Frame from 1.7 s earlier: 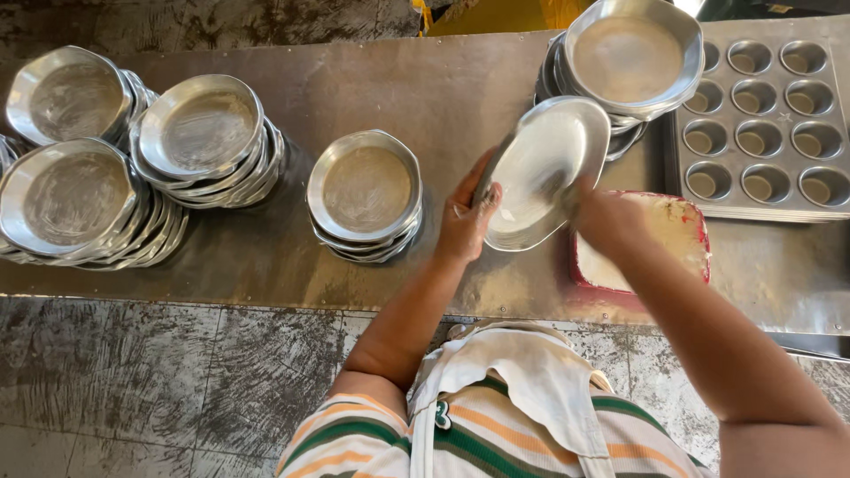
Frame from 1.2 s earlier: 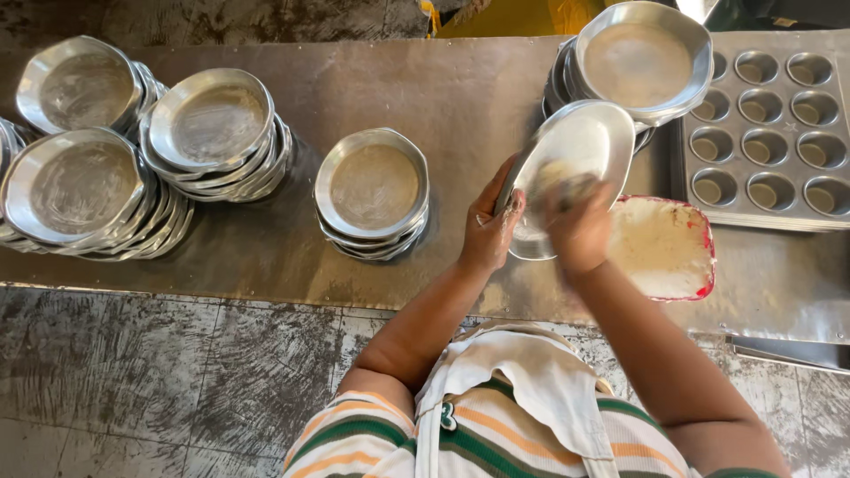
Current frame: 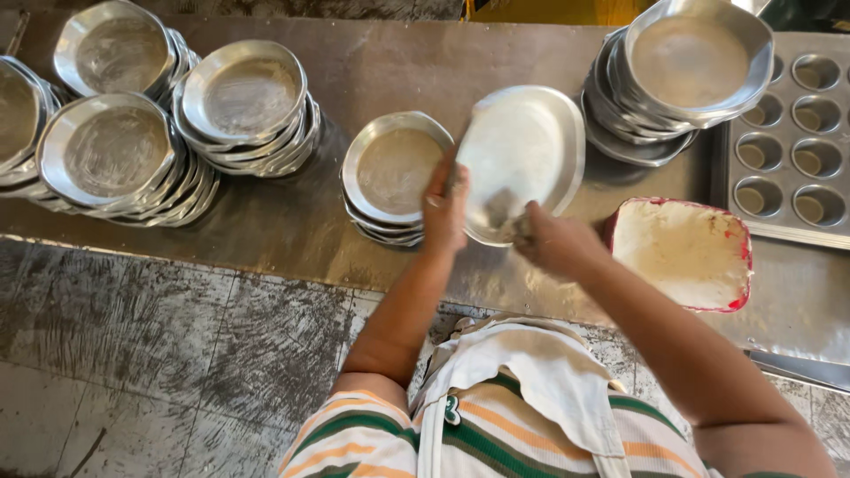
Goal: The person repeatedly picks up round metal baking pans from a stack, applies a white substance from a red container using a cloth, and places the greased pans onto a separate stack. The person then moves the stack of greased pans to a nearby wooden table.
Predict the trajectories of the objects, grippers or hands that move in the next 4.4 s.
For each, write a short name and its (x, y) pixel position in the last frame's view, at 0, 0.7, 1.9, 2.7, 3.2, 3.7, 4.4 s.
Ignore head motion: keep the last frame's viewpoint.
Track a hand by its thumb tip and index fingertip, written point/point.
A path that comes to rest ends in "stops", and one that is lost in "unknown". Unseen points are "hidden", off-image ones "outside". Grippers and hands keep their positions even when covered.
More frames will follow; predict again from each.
greasy cloth: (521, 231) (656, 258) (734, 189) (546, 212) (609, 159) (661, 123) (574, 168)
round metal baking pan: (519, 165) (398, 152) stops
round metal baking pan: (697, 57) (697, 57) (652, 75) (625, 149) (630, 159) (633, 174) (634, 156)
left hand: (465, 168)/(459, 145) (331, 179)/(297, 168) (579, 53)/(572, 30) (550, 160)/(552, 118) (553, 171)/(551, 134) (569, 184)/(569, 142) (556, 176)/(558, 138)
right hand: (516, 243)/(534, 221) (651, 273)/(651, 245) (717, 194)/(747, 180) (549, 231)/(572, 214) (595, 162)/(655, 151) (638, 126)/(690, 125) (560, 173)/(604, 152)

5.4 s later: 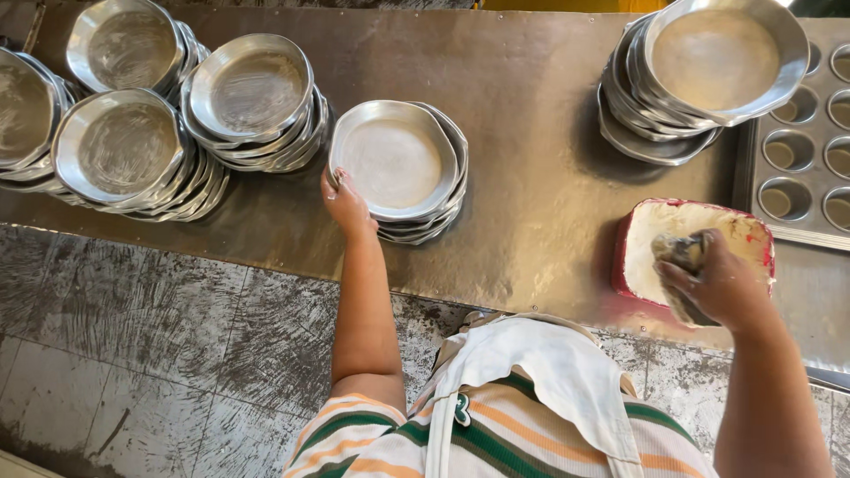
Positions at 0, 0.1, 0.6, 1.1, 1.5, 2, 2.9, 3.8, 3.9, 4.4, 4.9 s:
greasy cloth: (683, 259) (692, 259) (655, 298) (665, 262) (775, 255) (670, 181) (640, 182) (623, 202) (656, 151) (537, 227) (687, 246)
round metal baking pan: (392, 159) (393, 157) (506, 143) (506, 143) (506, 143) (506, 143) (506, 143) (506, 143) (506, 143) (506, 143) hidden
round metal baking pan: (725, 58) (725, 58) (725, 58) (675, 77) (688, 88) (662, 191) (661, 176) (634, 179) (639, 185) (556, 164) (405, 148)
left hand: (339, 169)/(333, 159) (342, 174)/(327, 166) (515, 132)/(505, 110) (606, 95)/(582, 98) (614, 69)/(613, 54) (587, 181)/(589, 152) (588, 188)/(586, 154) (572, 192)/(571, 159) (582, 196)/(579, 162) (492, 169)/(481, 146) (344, 165)/(333, 154)
right hand: (661, 269)/(700, 244) (676, 273)/(707, 252) (655, 314)/(649, 283) (658, 270)/(673, 251) (802, 237)/(796, 233) (659, 184)/(714, 167) (628, 183)/(674, 176) (606, 205)/(625, 189) (639, 162)/(674, 152) (539, 239)/(556, 207) (667, 249)/(701, 229)

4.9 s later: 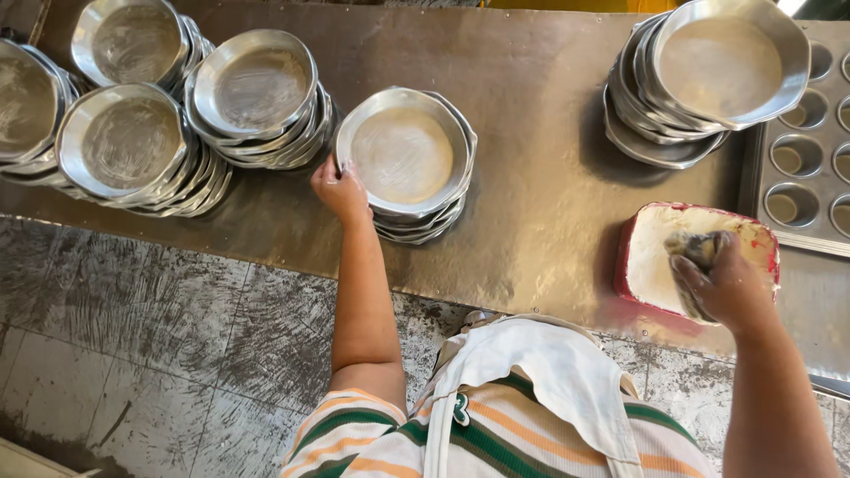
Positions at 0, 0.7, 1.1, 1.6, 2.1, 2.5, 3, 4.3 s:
greasy cloth: (693, 258) (634, 281) (672, 255) (794, 135) (728, 139) (613, 215) (677, 169) (661, 168)
round metal baking pan: (401, 151) (474, 126) stops
round metal baking pan: (729, 62) (729, 62) (738, 47) (810, 123) (729, 178) (727, 167) (738, 177) (731, 161)
left hand: (347, 163)/(336, 152) (637, 83)/(598, 76) (627, 73)/(600, 73) (644, 124)/(645, 96) (609, 182)/(613, 149) (584, 179)/(591, 139) (593, 190)/(595, 148) (607, 202)/(607, 157)
right hand: (672, 260)/(709, 240) (644, 296)/(637, 266) (666, 264)/(684, 246) (765, 161)/(818, 138) (710, 149)/(740, 151) (609, 215)/(629, 200) (661, 162)/(721, 155) (654, 163)/(695, 166)

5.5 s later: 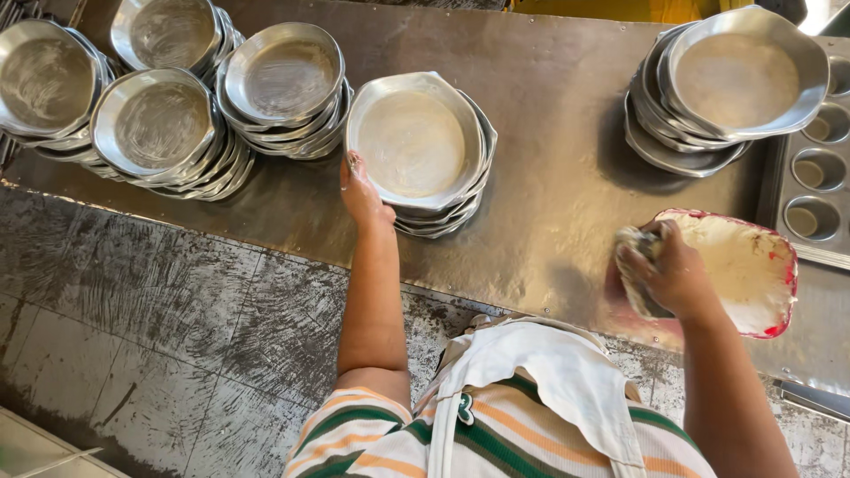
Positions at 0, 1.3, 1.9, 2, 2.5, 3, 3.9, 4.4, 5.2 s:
greasy cloth: (639, 263) (644, 239) (677, 258) (702, 232) (710, 146) (692, 156) (616, 186) (720, 237) (658, 240)
round metal baking pan: (413, 141) (438, 106) stops
round metal baking pan: (745, 74) (745, 74) (696, 48) (678, 82) (680, 197) (681, 186) (664, 159) (566, 188) (574, 162)
left hand: (356, 155)/(352, 144) (613, 73)/(589, 76) (601, 56)/(591, 42) (595, 74)/(591, 55) (604, 184)/(606, 150) (595, 179)/(595, 142) (572, 170)/(571, 130) (505, 163)/(506, 157) (635, 60)/(603, 63)
right hand: (623, 251)/(649, 232) (655, 255)/(648, 232) (682, 265)/(682, 248) (701, 246)/(711, 222) (684, 152)/(732, 152) (669, 164)/(713, 162) (607, 177)/(650, 170) (710, 222)/(704, 217) (658, 252)/(663, 231)

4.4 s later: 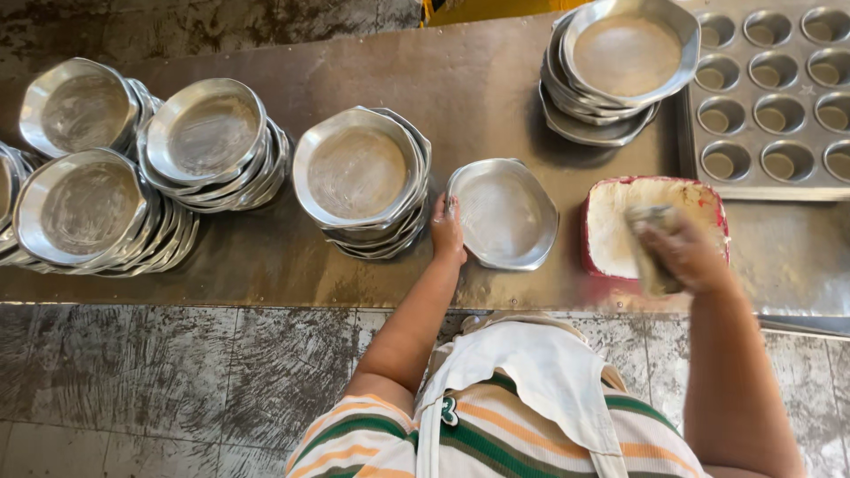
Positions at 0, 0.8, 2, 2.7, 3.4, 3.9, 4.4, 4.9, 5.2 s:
greasy cloth: (653, 239) (604, 249) (646, 121) (548, 194) (548, 167) (537, 175) (519, 248) (683, 237) (635, 255)
round metal baking pan: (502, 214) (492, 190) (492, 190) (492, 190) (492, 190) (492, 190) hidden hidden hidden
round metal baking pan: (628, 50) (628, 50) (587, 172) (570, 153) (570, 158) (552, 169) (504, 184) (504, 214) (504, 214)
left hand: (453, 197)/(454, 192) (551, 94)/(526, 99) (549, 177)/(548, 146) (525, 172)/(516, 142) (524, 180)/(520, 151) (515, 190)/(510, 159) (466, 180)/(461, 166) (471, 207)/(446, 190) (491, 203)/(474, 175)
right hand: (642, 226)/(637, 223) (605, 261)/(606, 241) (617, 137)/(665, 116) (546, 185)/(587, 161) (526, 178)/(577, 148) (529, 168)/(563, 152) (501, 254)/(512, 224) (667, 245)/(692, 216) (634, 269)/(629, 244)

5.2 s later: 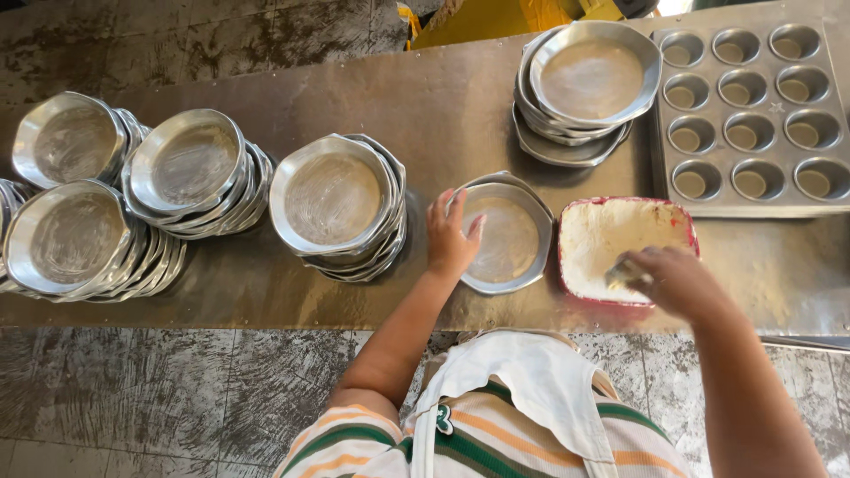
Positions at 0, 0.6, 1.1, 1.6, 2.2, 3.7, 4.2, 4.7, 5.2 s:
greasy cloth: (627, 271) (603, 257) (665, 190) (603, 180) (557, 219) (663, 263) (607, 265) (577, 263) (671, 247)
round metal baking pan: (594, 74) (594, 74) (585, 125) (562, 238) (581, 219) (501, 235) (497, 250) stops
round metal baking pan: hidden hidden hidden (587, 92) (587, 92) (587, 92) (587, 92) (587, 92) (570, 91)
left hand: (480, 220)/(462, 193) (528, 107)/(511, 104) (530, 121)/(520, 99) (532, 229)/(524, 190) (524, 219)/(522, 188) (461, 224)/(454, 218) (517, 205)/(493, 169) (527, 128)/(510, 126) (523, 103)/(511, 98)
right hand: (626, 286)/(620, 259) (600, 267)/(611, 244) (658, 185)/(671, 179) (579, 188)/(624, 175) (544, 215)/(586, 206) (650, 284)/(671, 248) (607, 275)/(615, 255) (568, 273)/(593, 265) (659, 238)/(698, 236)

